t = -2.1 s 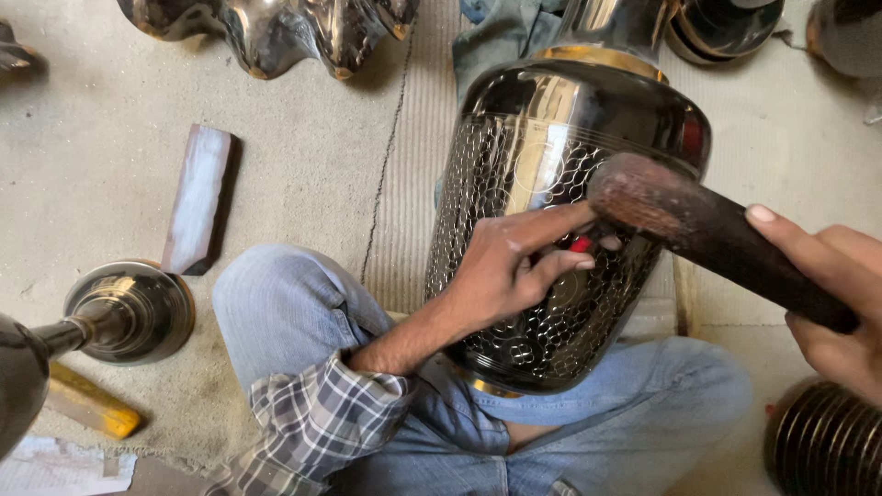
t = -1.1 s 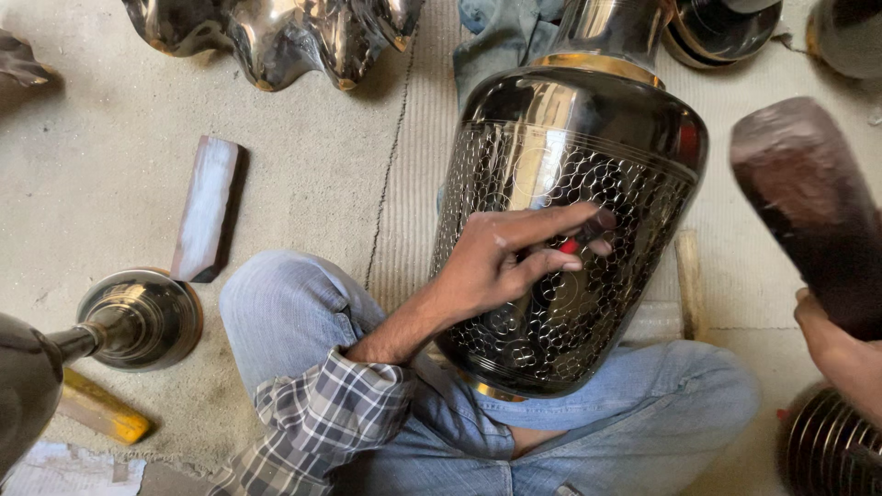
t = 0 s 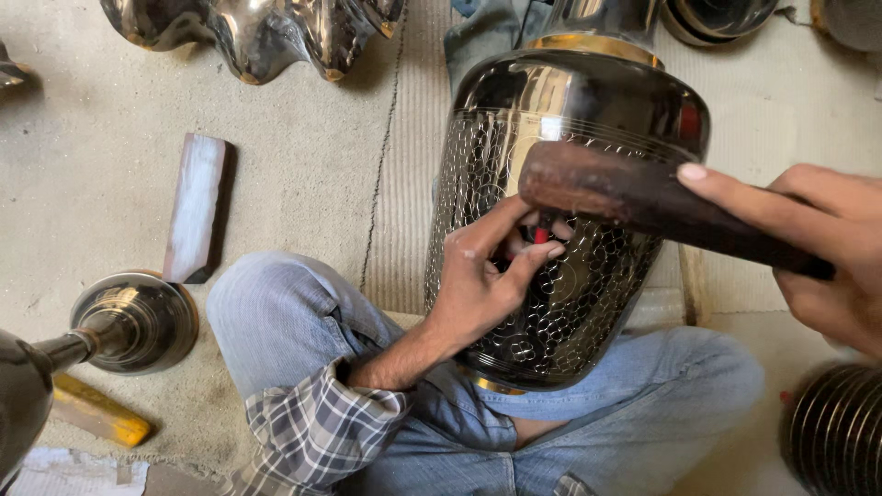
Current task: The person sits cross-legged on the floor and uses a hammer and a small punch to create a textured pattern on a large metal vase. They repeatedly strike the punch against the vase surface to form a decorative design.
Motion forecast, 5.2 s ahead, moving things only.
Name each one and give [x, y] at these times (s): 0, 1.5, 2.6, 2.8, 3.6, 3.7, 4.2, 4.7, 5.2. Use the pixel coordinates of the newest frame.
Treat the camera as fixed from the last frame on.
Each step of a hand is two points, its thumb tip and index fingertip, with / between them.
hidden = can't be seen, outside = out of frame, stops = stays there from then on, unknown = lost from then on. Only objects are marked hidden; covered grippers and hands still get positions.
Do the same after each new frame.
dark wooden mallet stick: [675, 207] [783, 387] [750, 464] [745, 460] [738, 359] [752, 347] [743, 237] [701, 258] [750, 359]
small metal punch with red band: [542, 233] [600, 300] [601, 314] [601, 312] [595, 256] [559, 237] [532, 242] [556, 252] [586, 297]
left hand: [557, 248]/[553, 193] [580, 298]/[647, 301] [580, 324]/[650, 326] [580, 325]/[650, 324] [586, 265]/[633, 237] [562, 260]/[583, 205] [547, 261]/[540, 204] [554, 269]/[575, 216] [569, 296]/[629, 290]
right hand: [775, 256]/[721, 173] [722, 367]/[763, 356] [756, 436]/[715, 420] [754, 412]/[743, 400] [664, 373]/[729, 358] [671, 364]/[742, 349] [742, 303]/[775, 286] [747, 324]/[745, 224] [714, 398]/[758, 368]

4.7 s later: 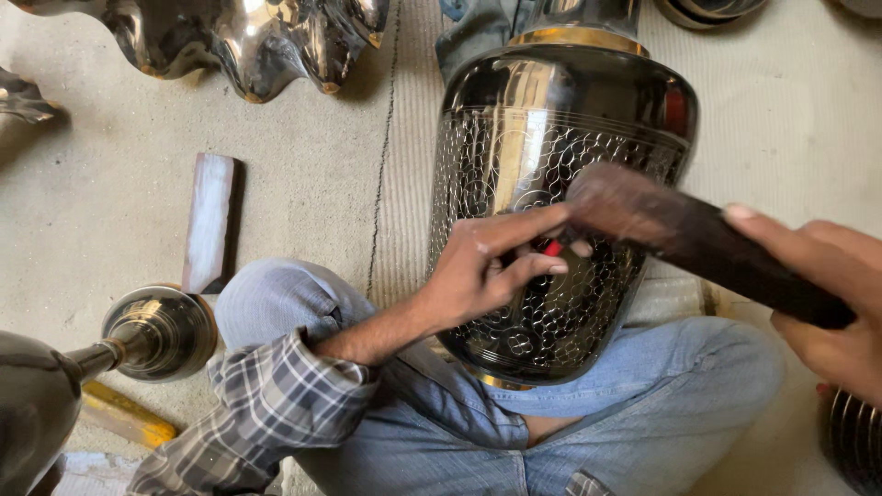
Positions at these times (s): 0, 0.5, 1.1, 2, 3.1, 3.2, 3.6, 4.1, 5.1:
dark wooden mallet stick: [710, 244] [773, 347] [715, 357] [733, 389] [646, 220] [657, 192] [713, 257] [681, 338] [685, 313]
small metal punch with red band: [555, 245] [587, 289] [599, 285] [593, 307] [518, 254] [528, 250] [567, 260] [581, 294] [576, 277]
left hand: [555, 262]/[571, 208] [572, 289]/[629, 279] [589, 295]/[651, 282] [563, 296]/[635, 308] [533, 266]/[513, 221] [535, 262]/[528, 217] [565, 279]/[587, 236] [557, 287]/[623, 286] [559, 275]/[607, 260]
right hand: [764, 310]/[753, 206] [737, 390]/[782, 356] [685, 392]/[757, 367] [696, 394]/[722, 365] [741, 254]/[668, 182] [738, 257]/[678, 170] [733, 325]/[760, 218] [685, 377]/[726, 330] [710, 370]/[723, 312]

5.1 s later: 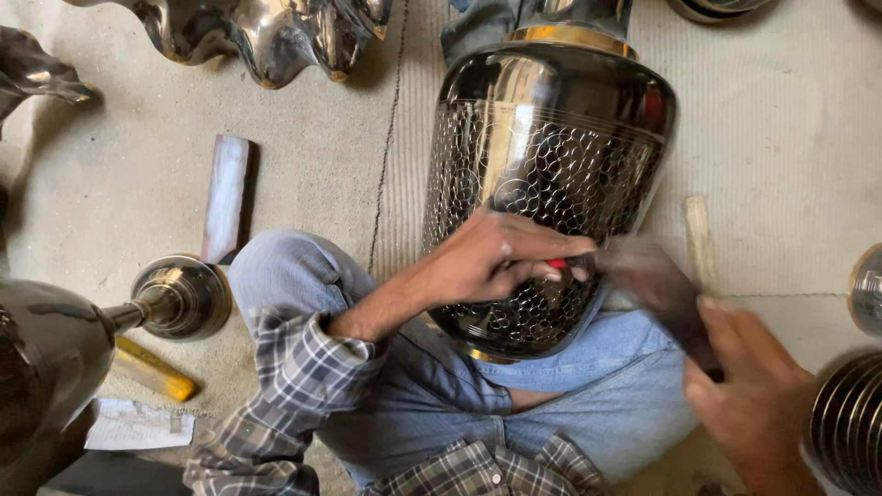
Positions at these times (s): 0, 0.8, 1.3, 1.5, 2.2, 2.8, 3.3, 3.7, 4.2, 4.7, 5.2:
dark wooden mallet stick: [668, 303] [665, 225] [680, 319] [714, 353] [679, 345] [794, 372] [733, 307] [678, 234] [657, 201] [643, 236] [698, 283]
small metal punch with red band: [562, 263] [529, 244] [578, 275] [582, 284] [578, 248] [577, 273] [573, 267] [549, 248] [506, 248] [520, 252] [575, 255]
left hand: [547, 261]/[591, 248] [535, 255]/[536, 216] [564, 275]/[603, 267] [568, 283]/[624, 278] [572, 263]/[614, 229] [564, 279]/[612, 265] [558, 266]/[601, 255] [547, 260]/[567, 216] [522, 252]/[495, 224] [525, 258]/[527, 232] [571, 270]/[605, 240]
right hand: [690, 358]/[702, 303] [723, 296]/[700, 203] [677, 372]/[723, 312] [678, 385]/[754, 352] [645, 373]/[718, 338] [708, 361]/[798, 347] [713, 348]/[747, 315] [707, 312]/[729, 219] [731, 248]/[689, 170] [698, 289]/[646, 206] [700, 344]/[734, 253]

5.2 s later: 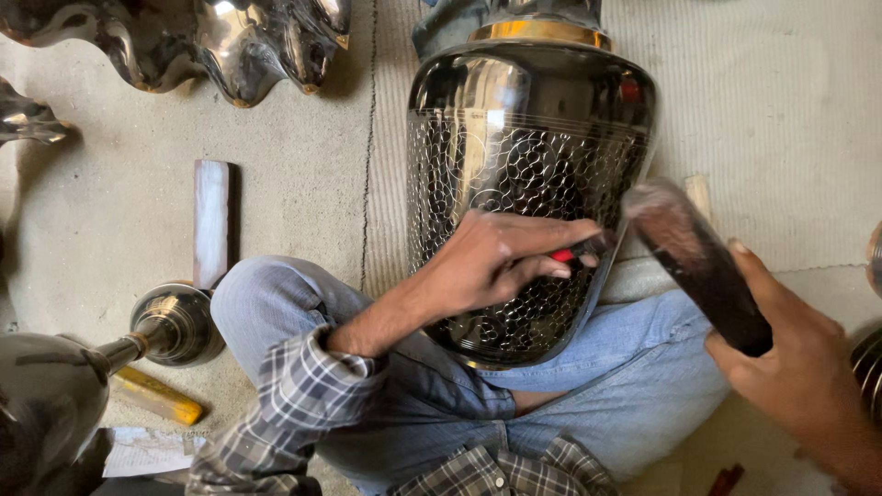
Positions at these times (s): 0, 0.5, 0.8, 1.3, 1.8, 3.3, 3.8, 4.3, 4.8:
dark wooden mallet stick: [700, 269] [768, 336] [709, 318] [746, 331] [771, 345] [679, 179] [758, 334] [709, 337] [700, 343]
small metal punch with red band: [566, 254] [583, 285] [574, 275] [589, 272] [585, 277] [488, 225] [576, 245] [581, 269] [596, 270]
left hand: [564, 269]/[595, 236] [558, 290]/[623, 277] [558, 279]/[617, 266] [573, 274]/[630, 266] [561, 274]/[618, 268] [495, 236]/[476, 206] [573, 257]/[616, 227] [561, 268]/[631, 260] [576, 281]/[644, 265]
right hand: [706, 331]/[736, 235] [714, 346]/[749, 336] [692, 363]/[752, 314] [683, 355]/[754, 317] [704, 350]/[742, 337] [710, 276]/[745, 139] [690, 372]/[733, 350] [688, 367]/[730, 359] [669, 364]/[711, 357]

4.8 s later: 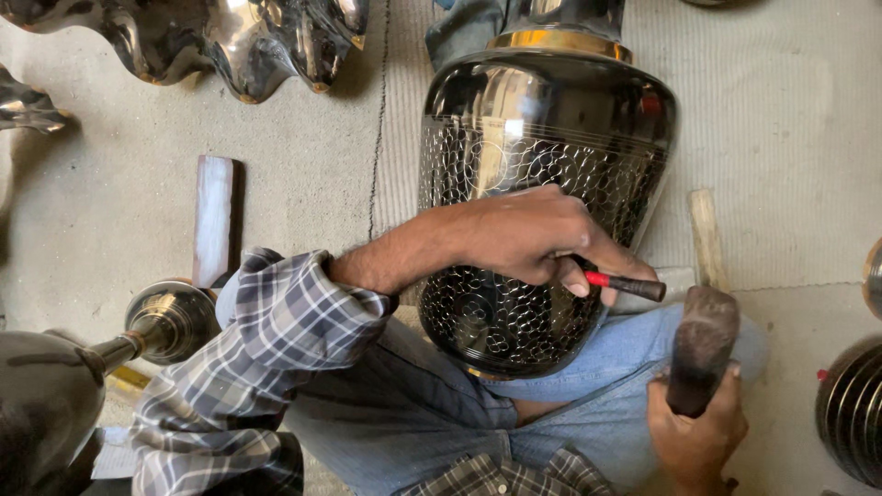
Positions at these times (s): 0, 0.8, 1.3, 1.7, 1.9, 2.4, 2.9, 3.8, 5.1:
dark wooden mallet stick: [700, 355] [776, 356] [702, 279] [661, 235] [647, 221] [644, 223] [630, 218] [666, 322] [734, 363]
small metal punch with red band: [605, 281] [588, 273] [583, 263] [540, 241] [528, 242] [530, 251] [519, 241] [379, 283] [464, 245]
left hand: [584, 292]/[654, 279] [570, 267]/[621, 264] [568, 265]/[614, 247] [545, 245]/[553, 221] [540, 247]/[533, 211] [539, 260]/[551, 227] [535, 248]/[527, 215] [399, 288]/[382, 266] [481, 251]/[451, 214]
right hand: [668, 376]/[711, 370] [731, 355]/[759, 357] [742, 346]/[765, 292] [727, 286]/[713, 200] [743, 259]/[679, 196] [734, 274]/[704, 197] [721, 261]/[648, 180] [611, 353]/[651, 309] [639, 404]/[665, 374]

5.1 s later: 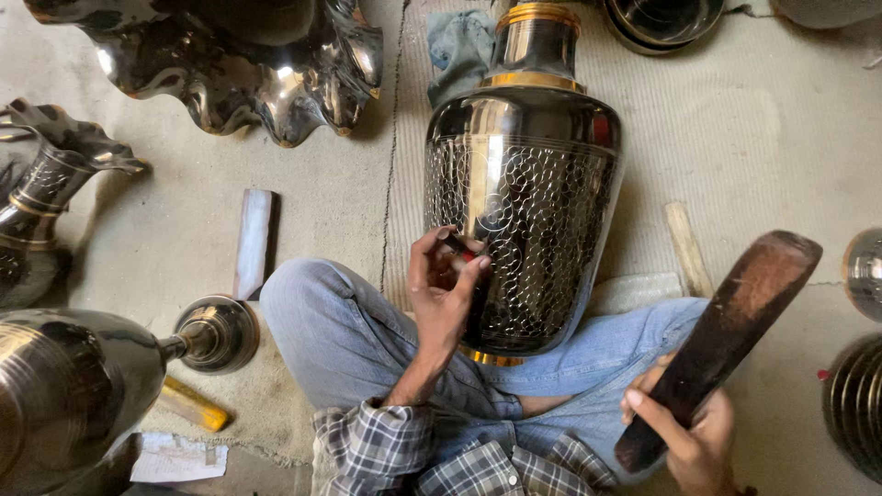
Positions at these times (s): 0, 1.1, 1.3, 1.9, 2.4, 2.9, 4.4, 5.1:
dark wooden mallet stick: [717, 347] [649, 230] [645, 220] [585, 179] [649, 220] [636, 217] [633, 331] [684, 353]
small metal punch with red band: [466, 254] [497, 266] [494, 266] [489, 265] [506, 257] [496, 262] [549, 288] [459, 256]
left hand: [481, 258]/[453, 227] [508, 263]/[493, 241] [508, 265]/[487, 244] [512, 263]/[469, 244] [519, 260]/[504, 229] [508, 264]/[494, 234] [526, 286]/[578, 277] [468, 269]/[466, 239]
right hand: [636, 394]/[657, 364] [653, 243]/[558, 212] [651, 216]/[540, 204] [651, 211]/[560, 150] [684, 255]/[585, 191] [663, 240]/[573, 188] [648, 363]/[679, 337] [609, 375]/[628, 374]

